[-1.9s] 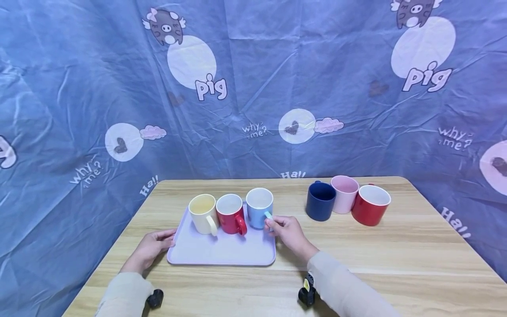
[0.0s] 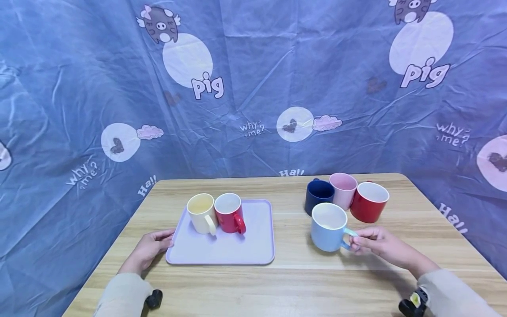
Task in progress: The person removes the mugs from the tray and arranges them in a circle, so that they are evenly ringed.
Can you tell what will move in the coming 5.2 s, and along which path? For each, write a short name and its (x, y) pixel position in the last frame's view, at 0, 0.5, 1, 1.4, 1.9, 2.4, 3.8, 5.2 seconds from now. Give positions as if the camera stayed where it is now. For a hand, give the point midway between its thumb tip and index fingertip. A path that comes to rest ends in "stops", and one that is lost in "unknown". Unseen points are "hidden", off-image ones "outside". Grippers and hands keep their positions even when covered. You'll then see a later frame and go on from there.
light blue mug: (329, 227) (353, 227) (367, 227) (376, 228) (382, 227) stops
right hand: (359, 246) (384, 246) (400, 246) (410, 247) (418, 248) (420, 248) (430, 205) (341, 205)

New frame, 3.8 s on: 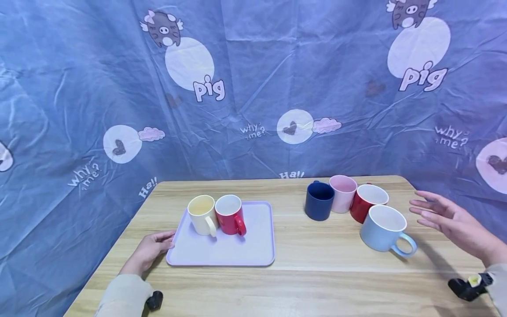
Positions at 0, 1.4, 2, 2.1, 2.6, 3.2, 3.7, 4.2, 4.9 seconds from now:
right hand: (430, 206) (341, 205) (302, 222) (297, 223) (271, 228) (251, 225) (241, 228) (239, 230) (250, 228)

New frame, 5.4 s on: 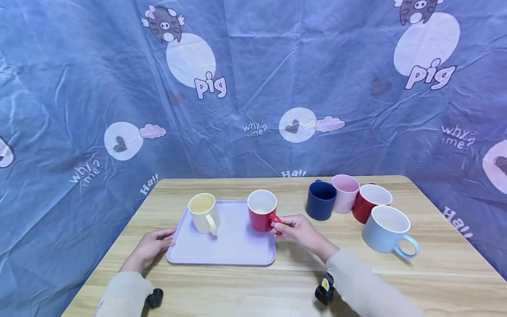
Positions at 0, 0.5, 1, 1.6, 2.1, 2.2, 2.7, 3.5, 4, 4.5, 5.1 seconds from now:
red mug with white inside: (262, 210) (283, 223) (307, 233) (333, 236) (346, 236) (348, 236) (354, 237) (360, 238) stops
right hand: (277, 228) (303, 240) (333, 251) (361, 257) (374, 259) (376, 259) (383, 260) (390, 262) (390, 261) (397, 253) (397, 223)

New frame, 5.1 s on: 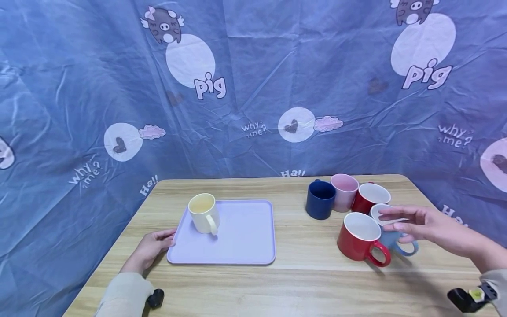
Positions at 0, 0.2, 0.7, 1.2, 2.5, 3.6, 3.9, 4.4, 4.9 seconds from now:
right hand: (396, 221) (385, 213) (343, 204) (305, 206) (241, 222) (213, 225) (211, 229) (210, 230) (217, 226)

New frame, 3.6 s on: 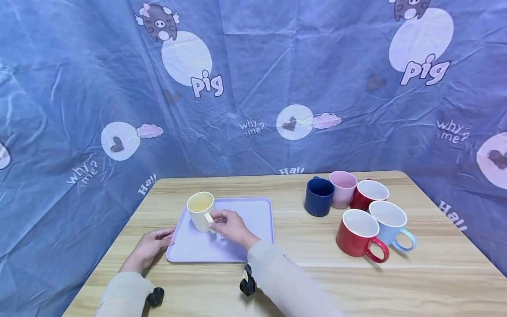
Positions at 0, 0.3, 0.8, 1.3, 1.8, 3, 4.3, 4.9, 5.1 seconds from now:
cream yellow mug: (202, 211) (202, 211) (202, 211) (209, 209) (223, 203) (274, 205) (317, 216) (325, 219) (325, 219)
right hand: (212, 223) (210, 227) (209, 228) (215, 224) (231, 220) (284, 225) (325, 237) (332, 239) (333, 239)

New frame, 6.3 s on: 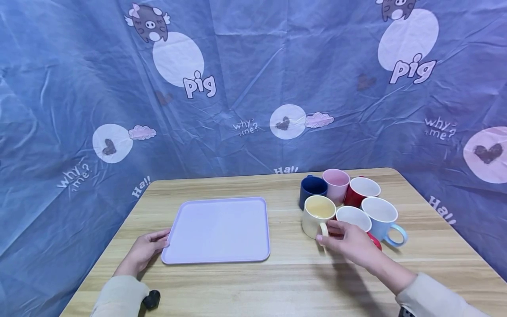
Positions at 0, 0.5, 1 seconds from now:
right hand: (328, 232) (330, 209) unknown

